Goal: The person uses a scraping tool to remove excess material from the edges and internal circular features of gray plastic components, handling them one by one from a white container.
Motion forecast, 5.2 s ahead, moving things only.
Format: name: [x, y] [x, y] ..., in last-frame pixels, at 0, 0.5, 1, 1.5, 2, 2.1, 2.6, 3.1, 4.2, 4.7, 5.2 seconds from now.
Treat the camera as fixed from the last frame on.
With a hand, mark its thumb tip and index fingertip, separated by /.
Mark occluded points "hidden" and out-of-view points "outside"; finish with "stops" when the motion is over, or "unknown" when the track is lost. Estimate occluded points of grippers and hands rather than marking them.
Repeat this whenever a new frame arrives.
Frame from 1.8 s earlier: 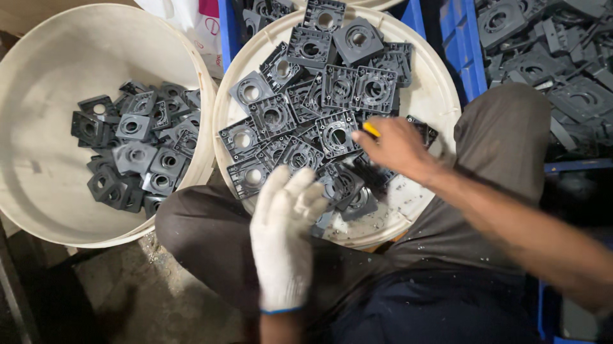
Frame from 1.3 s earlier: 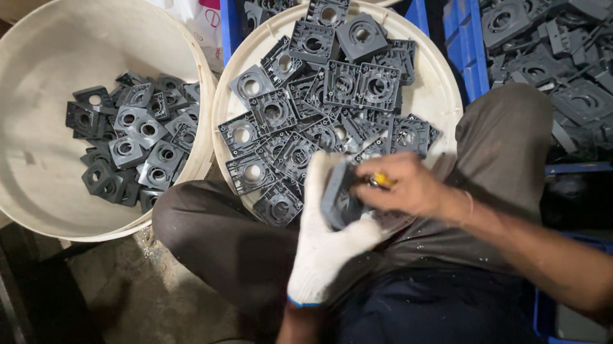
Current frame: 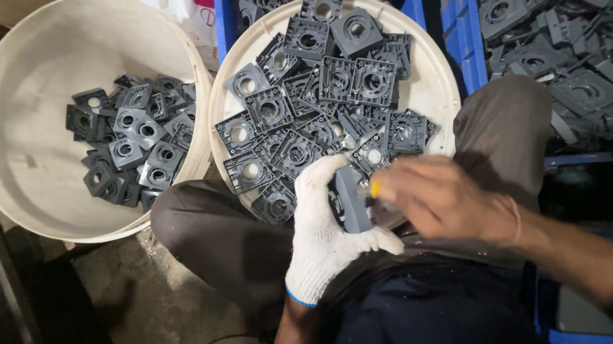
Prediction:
yellow-handled scraping knife: [374, 189] [377, 213] [367, 195] [385, 218] [375, 180] [368, 170] [368, 188] [378, 188] [372, 150] [373, 175] [383, 170]
gray square plastic part: [351, 200] [344, 200] [347, 204] [347, 202] [342, 197] [335, 200] [359, 199] [364, 201] [366, 206] [345, 191] [304, 186]
left hand: [403, 247]/[335, 158] [402, 260]/[336, 160] [399, 268]/[343, 161] [336, 198]/[327, 162] [385, 219]/[329, 158] [376, 221]/[329, 161] [382, 216]/[339, 162] [384, 215]/[340, 163] [344, 195]/[358, 172] [324, 189]/[333, 167] [273, 186]/[284, 161]
right hand: [390, 197]/[373, 184] [386, 215]/[372, 202] [374, 197]/[366, 186] [369, 244]/[365, 207] [362, 193]/[362, 178] [367, 187]/[357, 167] [359, 246]/[379, 186] [364, 238]/[386, 188] [365, 180]/[361, 157] [363, 222]/[383, 172] [364, 189]/[383, 170]

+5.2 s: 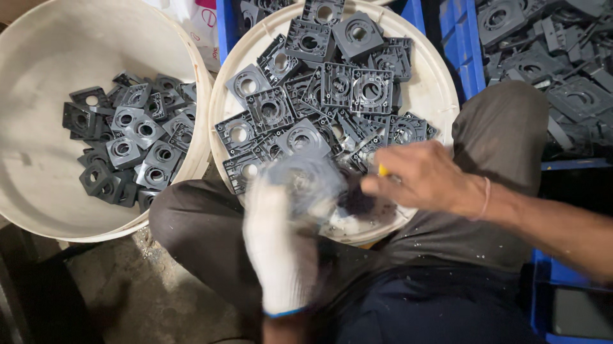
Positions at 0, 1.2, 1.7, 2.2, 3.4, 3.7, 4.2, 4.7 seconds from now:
yellow-handled scraping knife: [383, 171] [372, 173] [363, 187] [373, 199] [389, 199] [392, 224] [379, 171] [369, 190]
gray square plastic part: [305, 185] [166, 148] stops
gray square plastic part: [303, 141] [338, 196] [354, 196] [351, 193] [358, 195] [350, 200] [348, 204] [354, 202]
left hand: [274, 186]/[285, 161] [375, 213]/[320, 154] [375, 213]/[334, 161] [370, 209]/[326, 160] [382, 212]/[332, 155] [343, 207]/[334, 170] [386, 232]/[345, 158] [402, 243]/[343, 158]
right hand: [364, 190]/[383, 172] [371, 199]/[361, 165] [352, 233]/[373, 183] [358, 228]/[379, 194] [366, 234]/[386, 209] [374, 226]/[376, 203] [387, 176]/[377, 169] [376, 200]/[372, 190]

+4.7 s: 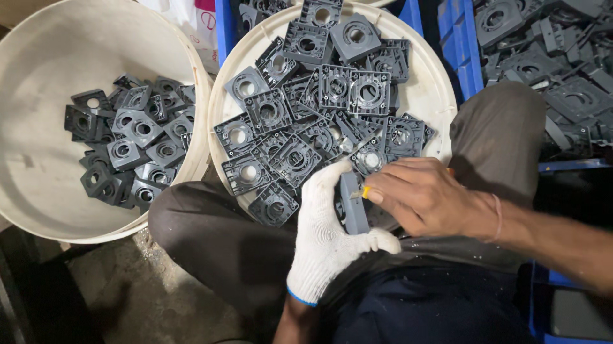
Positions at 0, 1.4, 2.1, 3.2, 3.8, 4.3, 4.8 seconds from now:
yellow-handled scraping knife: [367, 192] [380, 193] [370, 225] [380, 219] [388, 170] [378, 179] [371, 189]
gray square plastic part: [352, 204] [350, 204] [348, 200] [354, 202] [350, 197] [340, 200] [349, 206]
left hand: [400, 244]/[341, 161] [401, 259]/[341, 160] [398, 252]/[338, 160] [402, 254]/[341, 160] [324, 187]/[314, 157] [320, 187]/[319, 165] [329, 190]/[328, 168]
right hand: [374, 201]/[370, 192] [384, 196]/[370, 194] [382, 224]/[376, 211] [385, 220]/[375, 217] [374, 179]/[374, 193] [383, 190]/[371, 167] [372, 241]/[381, 185]

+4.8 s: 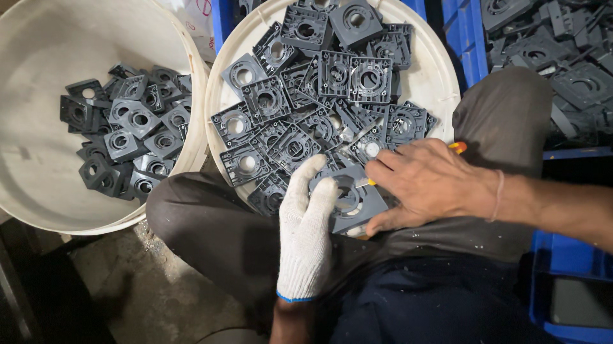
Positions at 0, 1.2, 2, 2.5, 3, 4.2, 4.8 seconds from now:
yellow-handled scraping knife: [372, 182] [336, 187] [368, 189] [377, 186] [389, 192] [374, 185] [385, 189]
gray square plastic part: hidden hidden [315, 186] [366, 198] [368, 194] [360, 198] [360, 194]
left hand: [328, 183]/[326, 160] [280, 174]/[264, 155] [349, 199]/[317, 149] [392, 226]/[345, 162] [395, 229]/[350, 153] [381, 224]/[344, 170] [381, 217]/[339, 166]
right hand: [372, 235]/[382, 177] [344, 189]/[333, 168] [361, 204]/[362, 192] [365, 247]/[383, 186] [367, 229]/[390, 198] [364, 227]/[392, 189] [371, 220]/[393, 191]

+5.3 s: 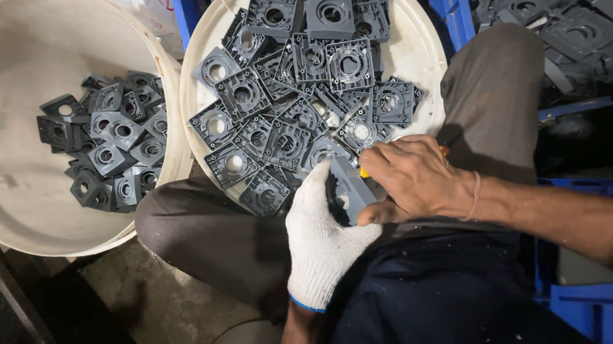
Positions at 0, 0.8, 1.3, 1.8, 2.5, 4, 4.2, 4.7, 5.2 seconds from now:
yellow-handled scraping knife: [364, 172] [396, 206] [383, 174] [364, 157] [357, 188] [360, 179] [360, 182] [373, 185] [365, 183]
gray square plastic part: [351, 190] [344, 188] [345, 177] [327, 193] [340, 195] [339, 195] [340, 196] [339, 197] [346, 199]
left hand: [376, 217]/[328, 161] [375, 207]/[324, 158] [378, 217]/[323, 154] [366, 218]/[316, 148] [399, 235]/[321, 152] [407, 247]/[318, 155] [406, 243]/[318, 156] [409, 254]/[317, 162] [414, 247]/[320, 158]
right hand: [360, 224]/[381, 172] [356, 224]/[353, 172] [353, 199]/[366, 187] [371, 161]/[358, 150] [372, 196]/[359, 182] [369, 186]/[362, 170] [372, 191]/[364, 173] [384, 204]/[370, 191] [377, 192]/[370, 173]

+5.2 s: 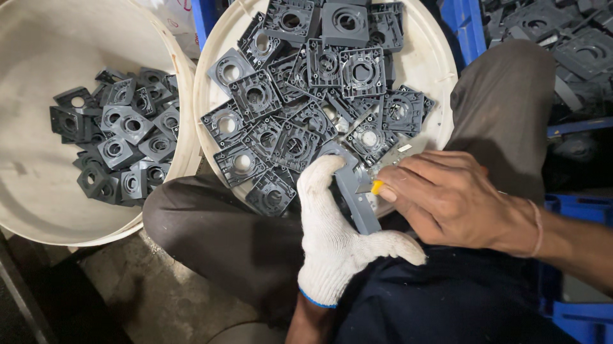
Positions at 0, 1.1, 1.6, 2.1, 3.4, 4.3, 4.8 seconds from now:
yellow-handled scraping knife: [376, 187] [396, 160] [371, 175] [376, 195] [374, 174] [354, 178] [353, 178]
gray square plastic part: [358, 201] [355, 193] [344, 196] [344, 203] [118, 128] stops
gray square plastic part: [335, 153] [335, 153] [335, 153] [335, 153] [342, 179] [343, 192] [339, 191]
left hand: [422, 252]/[334, 160] [341, 202]/[311, 149] [318, 189]/[314, 165] [315, 190]/[316, 168] [368, 211]/[324, 160] [371, 211]/[323, 154] [364, 207]/[319, 161]
right hand: [388, 197]/[382, 178] [379, 177]/[383, 188] [375, 221]/[381, 168] [373, 233]/[396, 186] [348, 198]/[356, 188] [346, 224]/[363, 171] [350, 222]/[361, 175]

